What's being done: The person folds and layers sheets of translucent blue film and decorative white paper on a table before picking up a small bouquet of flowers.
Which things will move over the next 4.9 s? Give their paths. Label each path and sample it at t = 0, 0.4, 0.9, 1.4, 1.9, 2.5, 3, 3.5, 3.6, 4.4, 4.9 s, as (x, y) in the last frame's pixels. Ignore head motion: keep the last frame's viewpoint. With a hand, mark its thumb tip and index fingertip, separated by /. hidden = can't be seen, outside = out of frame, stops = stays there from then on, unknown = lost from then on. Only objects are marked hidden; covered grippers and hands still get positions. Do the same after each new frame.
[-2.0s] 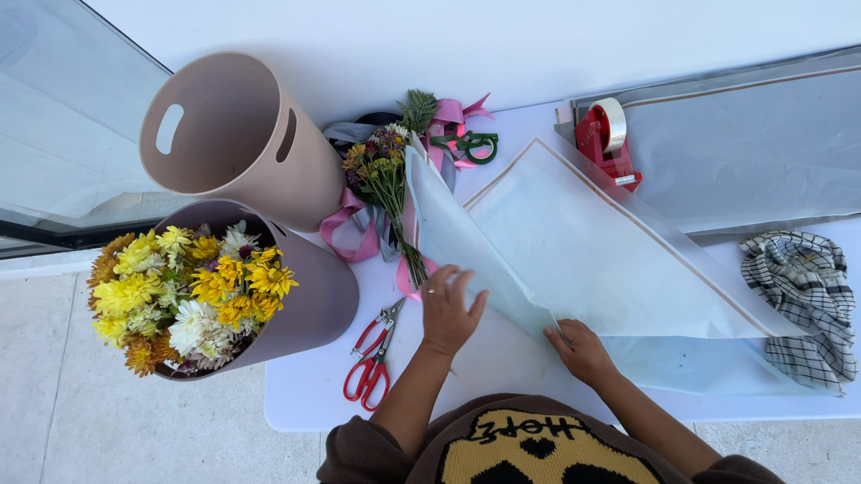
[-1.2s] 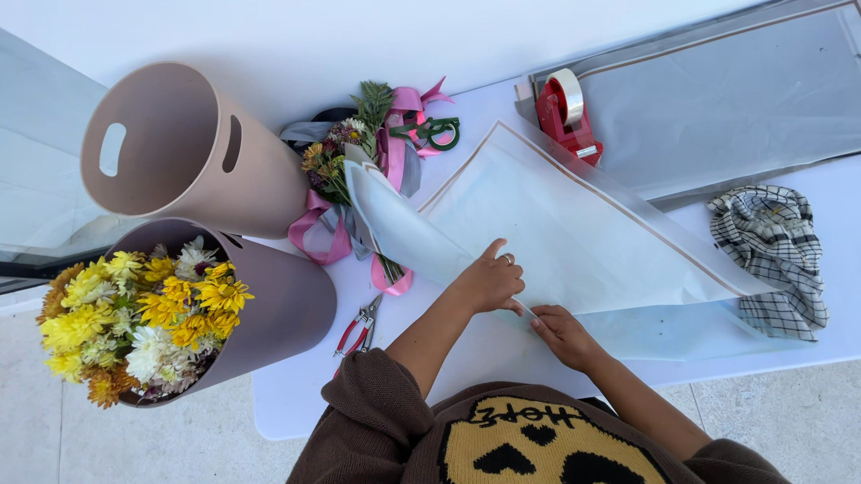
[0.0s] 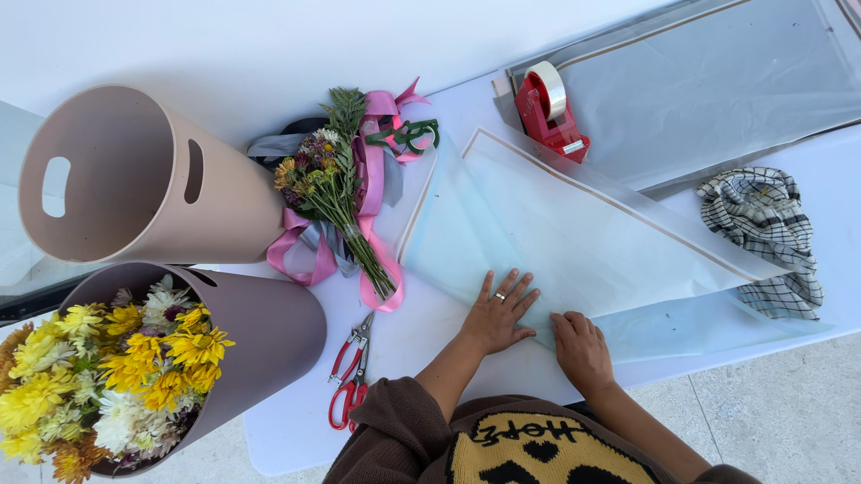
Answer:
strip of clear tape: hidden hidden hidden hidden hidden (569, 117) (564, 123) (577, 152) (580, 153) (583, 169) (563, 236)
left hand: (538, 332)/(537, 293) (534, 329)/(536, 286) (497, 290)/(493, 254) (524, 313)/(536, 256) (516, 293)/(556, 233) (532, 301)/(557, 230) (531, 302)/(556, 228) (531, 302)/(556, 227) (530, 302)/(556, 228) (527, 287)/(558, 229) (535, 300)/(521, 244)
right hand: (557, 328)/(555, 318) (538, 344)/(531, 321) (526, 350)/(528, 312) (573, 286)/(591, 255) (597, 226)/(600, 211) (571, 111)/(568, 123) (566, 120)/(563, 130) (593, 159)/(594, 164) (589, 158)/(588, 165) (589, 173)/(598, 180) (562, 239)/(567, 245)

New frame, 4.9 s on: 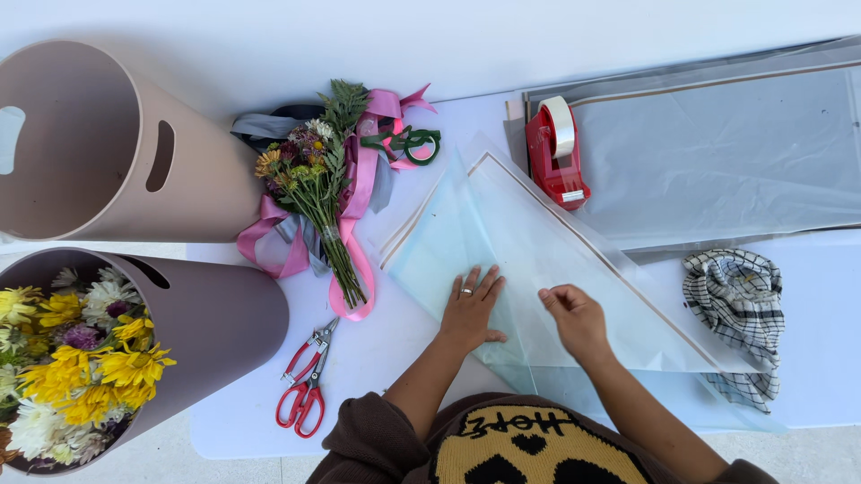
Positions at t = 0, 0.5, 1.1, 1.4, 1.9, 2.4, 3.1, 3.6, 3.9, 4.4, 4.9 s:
translucent pale blue wrapping sheet: (535, 280) (533, 280) (531, 280) (531, 279) (534, 283) (536, 271) (522, 265) (518, 278) (515, 281) (504, 285) (458, 254)
strip of clear tape: (543, 285) (513, 315) (511, 314) hidden hidden hidden hidden hidden hidden hidden hidden
right hand: (542, 288)/(545, 294) (512, 319)/(514, 331) (512, 319)/(522, 350) (519, 343)/(530, 380) (526, 343)/(536, 373) (563, 361)/(560, 380) (535, 390)/(533, 405) (520, 397)/(515, 407) (494, 467)/(493, 467) (493, 412)/(484, 393) (500, 365)/(496, 353)

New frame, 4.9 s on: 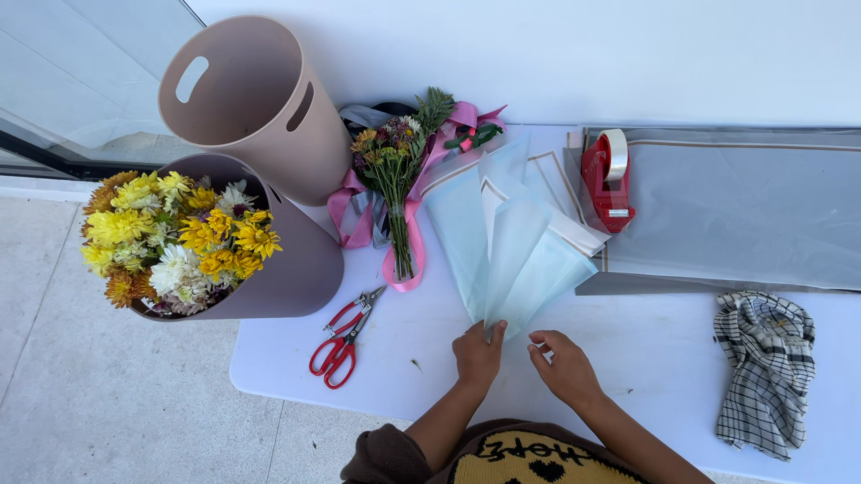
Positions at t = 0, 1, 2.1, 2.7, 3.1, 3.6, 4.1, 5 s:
translucent pale blue wrapping sheet: (511, 242) (508, 234) (519, 237) (539, 260) (544, 277) (528, 278) stops
left hand: (500, 320)/(498, 338) (483, 300)/(482, 316) (500, 298)/(496, 295) (508, 352)/(536, 334) (509, 376)/(507, 369) (503, 384)/(501, 372) (512, 380)/(497, 385) (488, 379)/(479, 376)
right hand: (531, 350)/(529, 342) (506, 329)/(502, 304) (523, 328)/(522, 327) (508, 367)/(509, 372) (556, 397)/(547, 373) (550, 373)/(554, 375) (543, 364)/(537, 364) (517, 351)/(514, 341)

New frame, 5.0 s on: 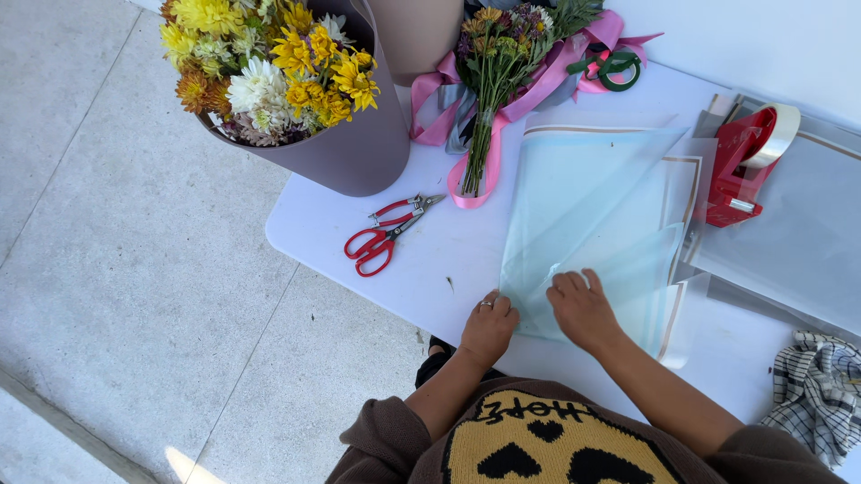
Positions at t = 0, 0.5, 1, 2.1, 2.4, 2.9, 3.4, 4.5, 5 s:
translucent pale blue wrapping sheet: (592, 239) (598, 240) (593, 223) (581, 217) (582, 215) (584, 206) (599, 215) (612, 245) (611, 246)
left hand: (514, 322)/(507, 316) (524, 333)/(514, 314) (504, 326)/(504, 321) (489, 310)/(483, 312) (487, 305)/(482, 311) (516, 311)/(512, 322) (533, 308)/(551, 300) (536, 293)/(559, 289) (537, 314)/(535, 312)
right hand: (558, 306)/(559, 296) (567, 337)/(548, 313) (568, 305)/(565, 297) (519, 264)/(517, 254) (513, 309)/(524, 328) (531, 302)/(533, 322) (556, 303)/(570, 316) (566, 351)/(568, 348) (542, 340)/(548, 328)

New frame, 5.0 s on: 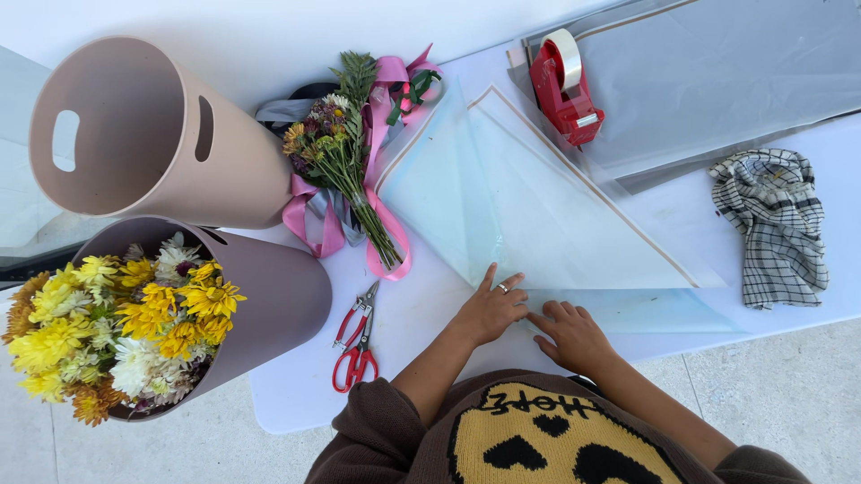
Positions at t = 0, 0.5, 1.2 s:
translucent pale blue wrapping sheet: (525, 222) (530, 231) (495, 204)
left hand: (518, 315)/(515, 315) (507, 299)/(513, 297) (391, 238)/(368, 230)
right hand: (536, 336)/(534, 321) (520, 317)/(522, 316) (363, 222)/(379, 211)

